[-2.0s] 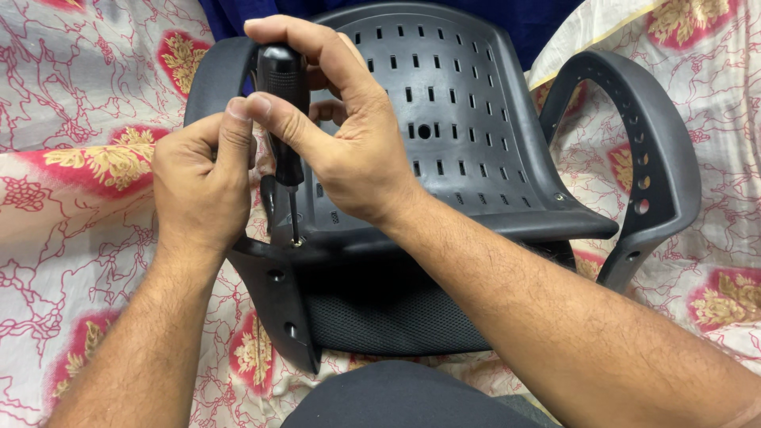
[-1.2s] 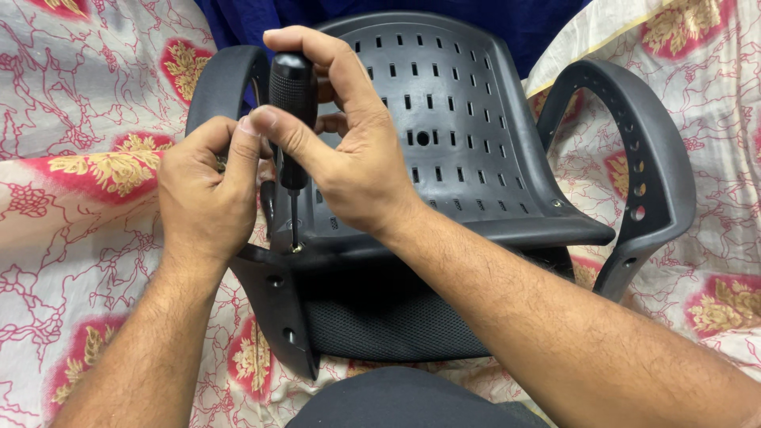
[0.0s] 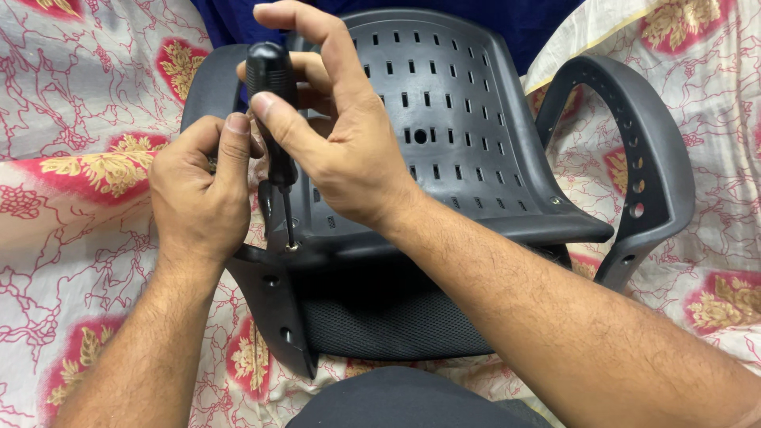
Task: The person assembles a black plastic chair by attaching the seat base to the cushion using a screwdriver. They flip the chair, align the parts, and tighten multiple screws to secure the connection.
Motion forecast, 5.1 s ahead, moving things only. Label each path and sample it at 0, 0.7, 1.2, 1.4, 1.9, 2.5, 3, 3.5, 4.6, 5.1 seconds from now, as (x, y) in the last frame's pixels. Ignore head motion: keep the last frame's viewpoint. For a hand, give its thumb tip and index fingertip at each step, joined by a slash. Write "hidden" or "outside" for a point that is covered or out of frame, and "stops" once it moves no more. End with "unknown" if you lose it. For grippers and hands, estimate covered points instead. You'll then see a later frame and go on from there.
left hand: (244, 118)/(254, 154) (252, 125)/(258, 158) (252, 127)/(257, 158) (253, 128)/(257, 159) (242, 124)/(253, 151) (237, 127)/(255, 146) (250, 131)/(259, 154) (251, 131)/(261, 156) (260, 135)/(266, 154) (271, 141)/(266, 160)
right hand: (262, 111)/(269, 36) (261, 109)/(261, 52) (263, 114)/(258, 44) (256, 125)/(251, 56) (248, 110)/(251, 62) (239, 123)/(240, 54) (248, 116)/(252, 60) (254, 119)/(263, 53) (275, 113)/(272, 41) (276, 102)/(265, 37)

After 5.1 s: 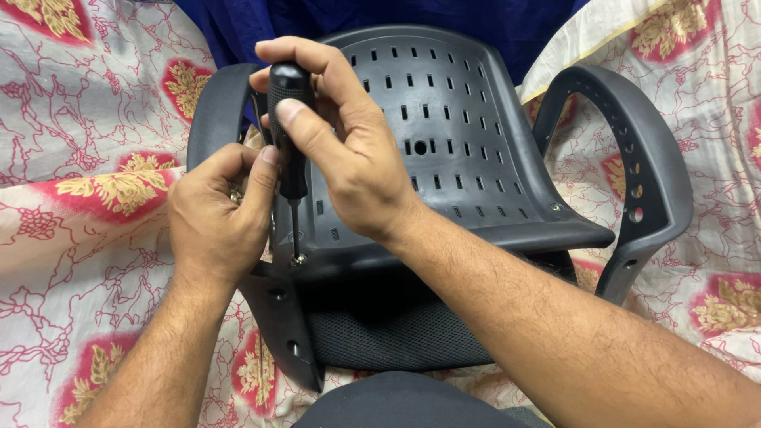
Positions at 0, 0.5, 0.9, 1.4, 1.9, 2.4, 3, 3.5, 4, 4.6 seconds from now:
black-handled screwdriver: (290, 150) (284, 144) (295, 150) (278, 147) (282, 151) (290, 149) (294, 146) (277, 142) (270, 138) (440, 75)
left hand: (273, 153)/(269, 171) (267, 152)/(267, 170) (255, 142)/(264, 171) (248, 140)/(261, 171) (252, 142)/(261, 171) (255, 144)/(264, 170) (255, 142)/(263, 168) (260, 142)/(261, 169) (262, 144)/(262, 168) (318, 235)/(302, 213)
right hand: (278, 117)/(267, 56) (272, 121)/(270, 41) (276, 126)/(272, 55) (261, 124)/(269, 51) (255, 136)/(263, 66) (267, 111)/(265, 62) (271, 101)/(270, 49) (257, 120)/(268, 48) (257, 146)/(270, 50) (401, 91)/(446, 13)

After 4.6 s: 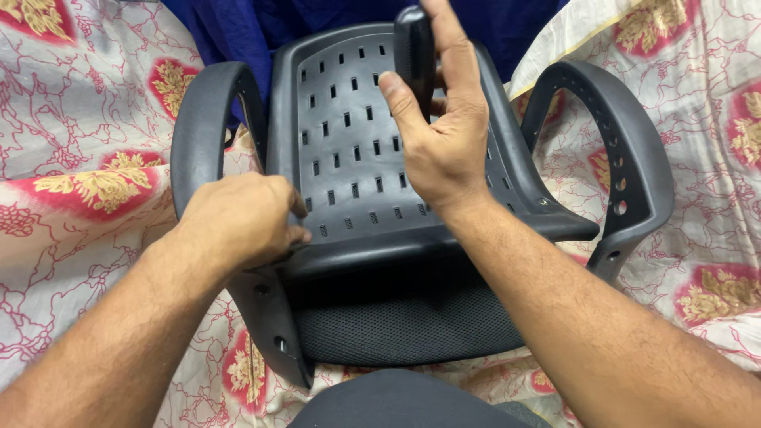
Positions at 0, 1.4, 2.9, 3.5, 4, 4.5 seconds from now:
black-handled screwdriver: (416, 69) (461, 129) (483, 108) (297, 192) (302, 207) (306, 197)
small metal screw: hidden (317, 208) (342, 199) hidden hidden hidden
thin metal hex key: hidden hidden (169, 174) (199, 179) hidden hidden
left hand: (304, 233)/(287, 212) (313, 201)/(293, 198) (172, 177)/(176, 164) (221, 170)/(234, 161) stops
right hand: (379, 86)/(419, 7) (433, 142)/(466, 78) (446, 120)/(493, 62) (309, 214)/(296, 193) (318, 221)/(296, 205) (318, 207)/(301, 196)

